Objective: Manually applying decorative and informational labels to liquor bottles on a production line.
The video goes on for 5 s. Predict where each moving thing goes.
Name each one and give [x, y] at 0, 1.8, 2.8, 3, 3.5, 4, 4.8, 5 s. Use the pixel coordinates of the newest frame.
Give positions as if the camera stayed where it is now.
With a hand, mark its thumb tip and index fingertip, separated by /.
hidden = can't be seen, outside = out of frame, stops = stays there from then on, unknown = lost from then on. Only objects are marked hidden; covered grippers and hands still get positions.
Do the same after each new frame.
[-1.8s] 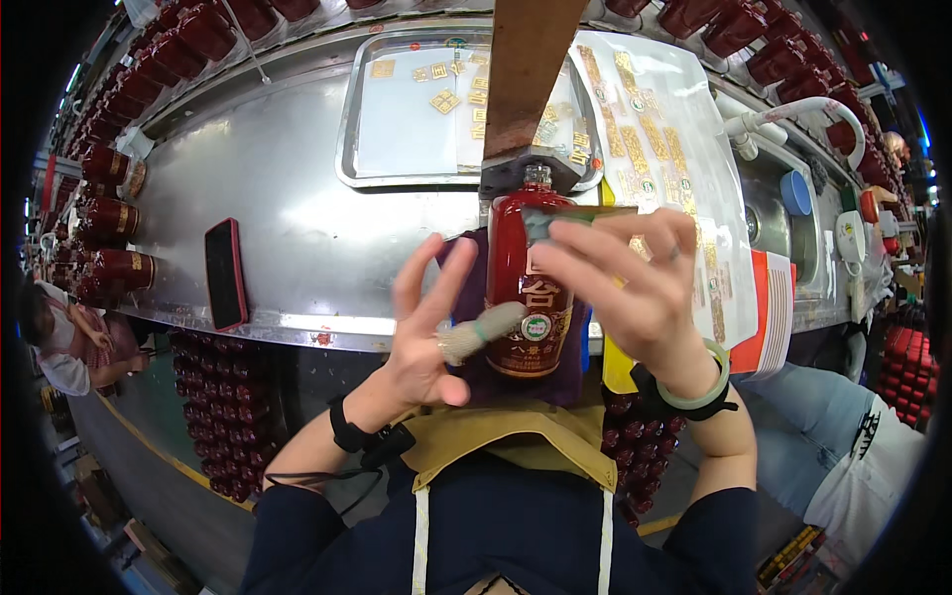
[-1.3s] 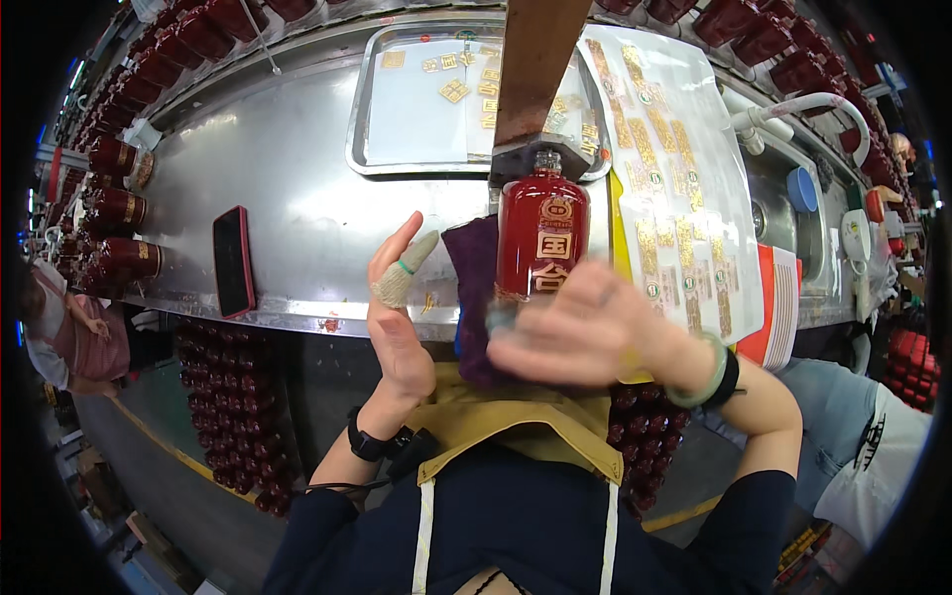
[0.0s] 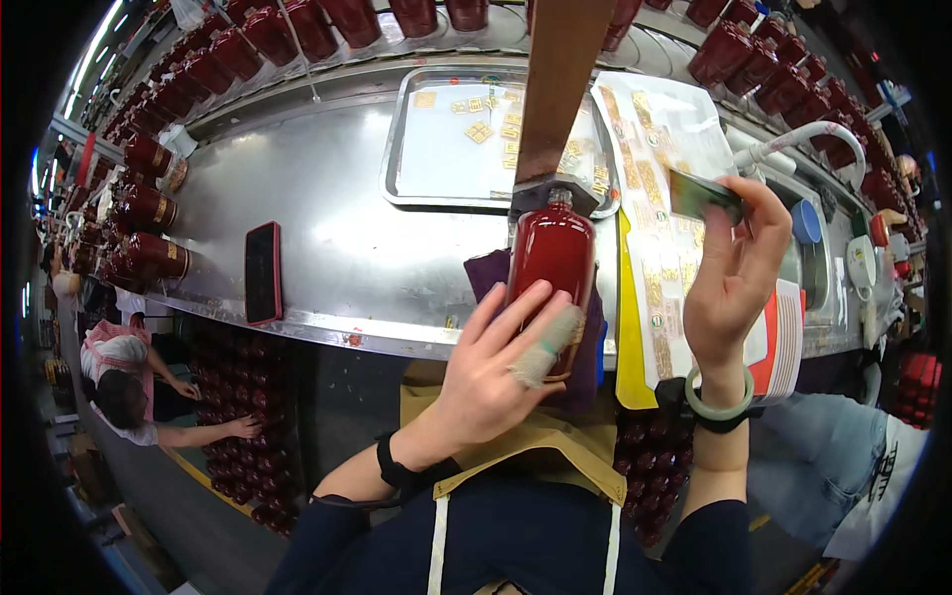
dark green scraper card: [702, 198] [616, 274] [621, 280] stops
left hand: [557, 384]/[562, 307] [539, 276]/[524, 234] [534, 271]/[531, 241] [542, 276]/[532, 239] [541, 271]/[534, 236] [533, 268]/[528, 236] [539, 271]/[534, 244] [539, 271]/[537, 252]
right hand: [711, 214]/[722, 180] [565, 271]/[587, 228] [573, 273]/[593, 231] [570, 276]/[593, 231] [573, 272]/[594, 228] [572, 274]/[590, 229] stops

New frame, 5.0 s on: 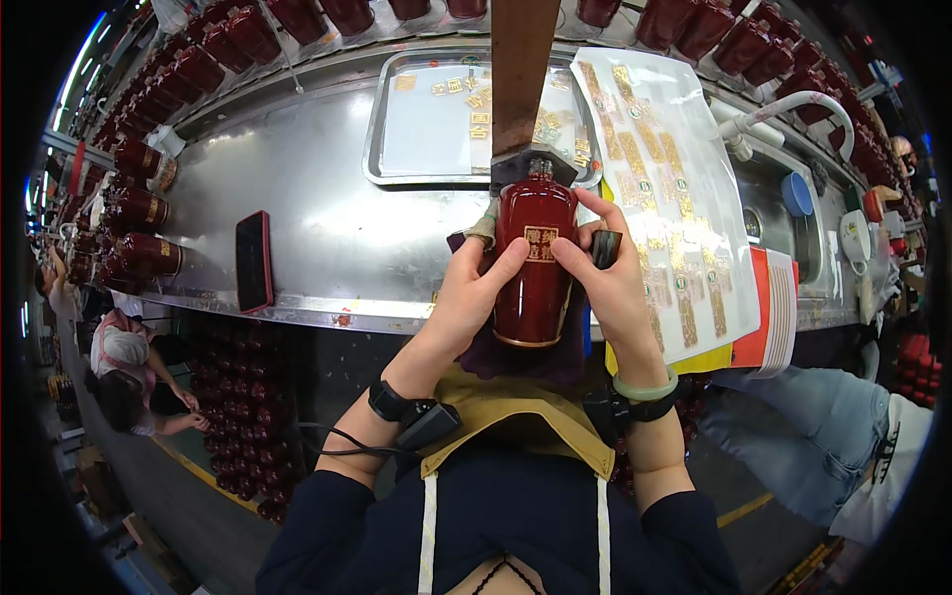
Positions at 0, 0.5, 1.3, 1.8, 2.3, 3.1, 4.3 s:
dark green scraper card: [605, 247] [602, 273] [563, 312] [561, 310] [597, 263] [597, 239] hidden
left hand: [520, 241]/[520, 223] [519, 242]/[516, 219] [529, 251]/[512, 209] [526, 246]/[510, 208] [523, 240]/[507, 199] [522, 239]/[510, 202] [382, 231]/[445, 202]
right hand: [549, 247]/[574, 196] [582, 249]/[596, 206] [565, 293]/[571, 274] [571, 289]/[574, 272] [555, 251]/[571, 246] [596, 242]/[601, 190] [569, 198]/[558, 177]

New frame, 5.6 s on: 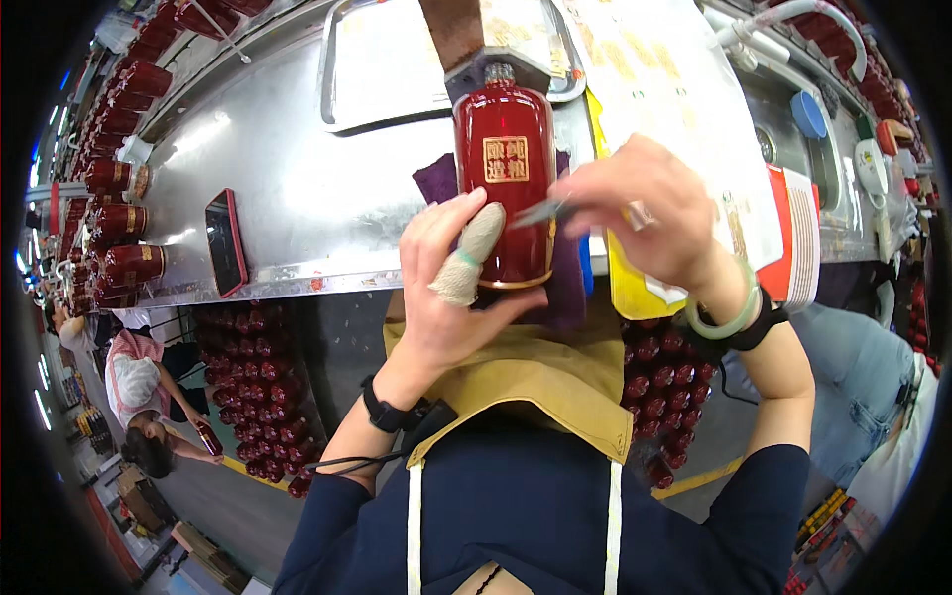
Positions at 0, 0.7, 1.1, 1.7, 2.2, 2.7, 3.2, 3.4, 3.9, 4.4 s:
red liquor bottle with gold labels: [506, 181] [504, 182] [507, 183] [506, 181] [507, 184] [631, 302] [748, 376] [715, 427] [628, 466] [608, 442]
dark green scraper card: [538, 214] [681, 253] [680, 263] [584, 301] [629, 277] [731, 185] [765, 372] hidden hidden hidden
left hand: [530, 291]/[500, 208] [498, 269]/[458, 208] [504, 267]/[445, 195] [493, 270]/[453, 204] [487, 155]/[453, 132] [621, 281]/[607, 218] [657, 376]/[705, 188] [667, 260]/[692, 160] [465, 138]/[493, 82] [246, 142]/[254, 93]
right hand: [573, 220]/[556, 188] [698, 246]/[710, 219] [706, 260]/[711, 232] [586, 286]/[602, 274] [654, 265]/[650, 241] [680, 171]/[686, 157] [751, 354]/[761, 344] [738, 448]/[737, 454] [631, 475]/[629, 476] [609, 443]/[606, 448]

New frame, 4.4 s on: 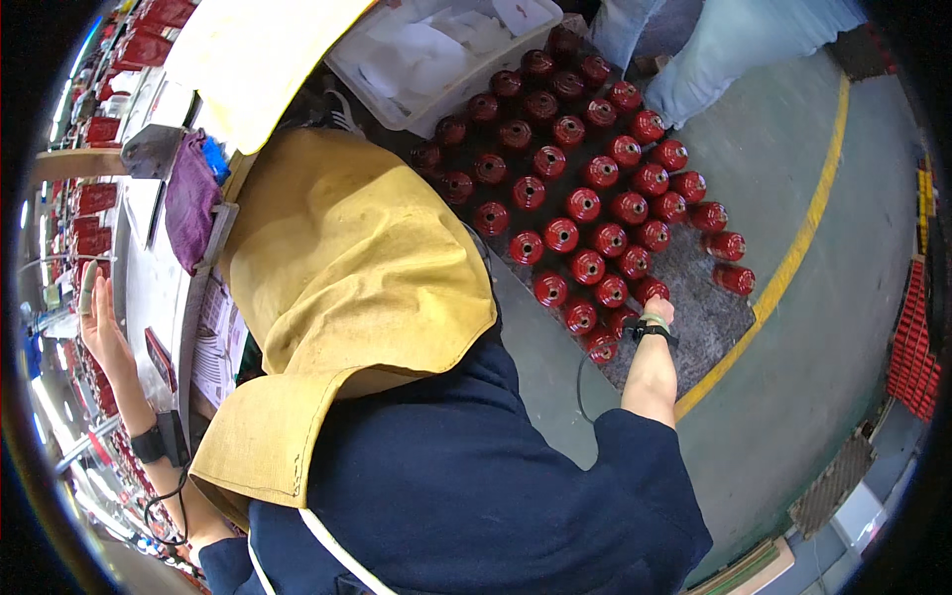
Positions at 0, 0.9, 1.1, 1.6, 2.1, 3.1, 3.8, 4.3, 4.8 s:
dark green scraper card: hidden hidden hidden hidden [603, 221] [557, 250] [531, 317] [530, 324] hidden
red liquor bottle with gold labels: [491, 217] [502, 225] [511, 230] [576, 199] [583, 203] [558, 211] [546, 222] [545, 217] [559, 216]
left hand: [97, 286]/[92, 266] [136, 271]/[134, 252] [137, 283]/[135, 264] [256, 219]/[242, 160] [350, 234]/[333, 108] [330, 219]/[344, 146] [348, 177]/[332, 161] [350, 179]/[322, 165] [242, 305]/[249, 243]
right hand: [651, 293]/[656, 301] [499, 230]/[495, 222] [502, 230]/[501, 227] [584, 165]/[586, 171] [620, 135]/[599, 131] [557, 149]/[541, 185] [520, 229]/[505, 240] [521, 236]/[512, 251] [534, 191]/[542, 199]

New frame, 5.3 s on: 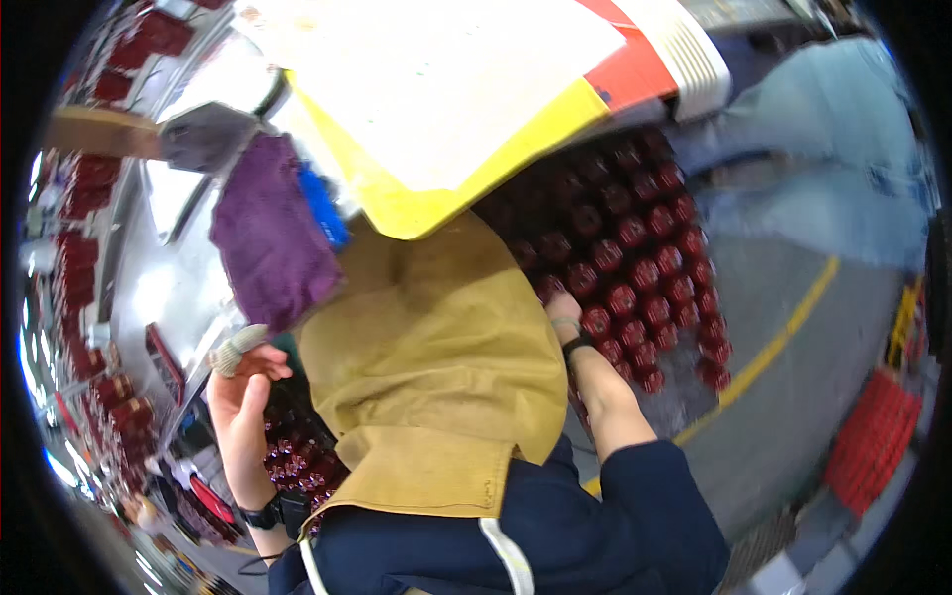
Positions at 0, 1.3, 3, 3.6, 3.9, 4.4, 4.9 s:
plain red liquor bottle: hidden [192, 34] [272, 174] [253, 198] [261, 194] stops
left hand: [261, 374]/[257, 333] [211, 19]/[199, 30] [332, 229]/[240, 168] [321, 255]/[222, 210] [317, 255]/[229, 210] [321, 267]/[233, 217] [326, 266]/[234, 214]
right hand: [549, 299]/[549, 302] [764, 195]/[768, 186] [278, 134]/[291, 150] [624, 2]/[635, 8] [716, 23]/[730, 40] [704, 26]/[717, 31] [704, 16]/[713, 23]

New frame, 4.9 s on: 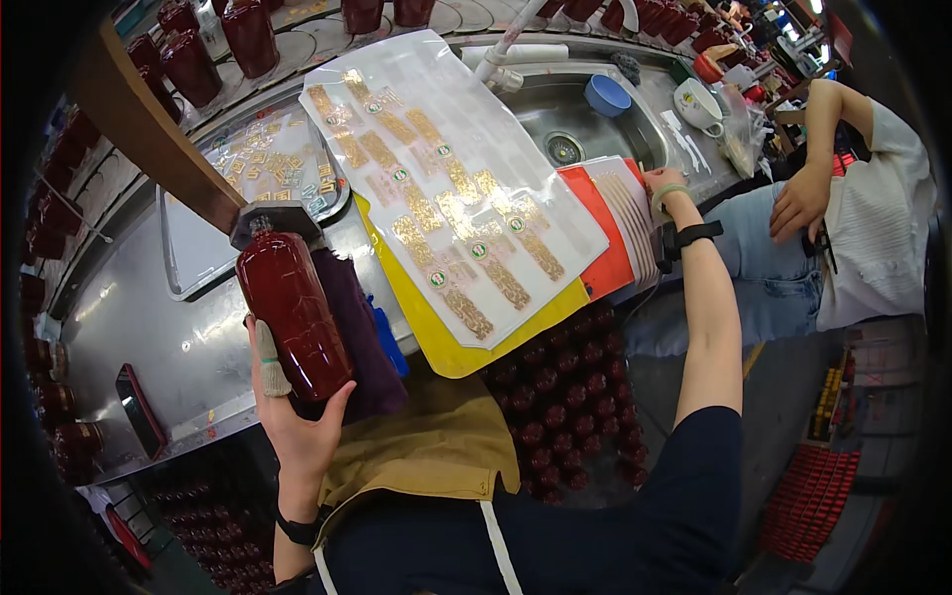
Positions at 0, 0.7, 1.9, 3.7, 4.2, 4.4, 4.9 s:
thin gold label strip: hidden [658, 142] [337, 386] [342, 386] [344, 383] [344, 383] [351, 379]
left hand: [342, 387]/[262, 326] [334, 379]/[261, 331] [330, 396]/[269, 339] [326, 388]/[267, 340] [337, 398]/[313, 388] [328, 392]/[318, 391] [324, 390]/[317, 404]
right hand: [638, 173]/[643, 178] [645, 157]/[635, 160] [349, 388]/[359, 383] [355, 376]/[370, 372] [351, 374]/[376, 369] [352, 377]/[372, 370] [373, 375]/[387, 367]

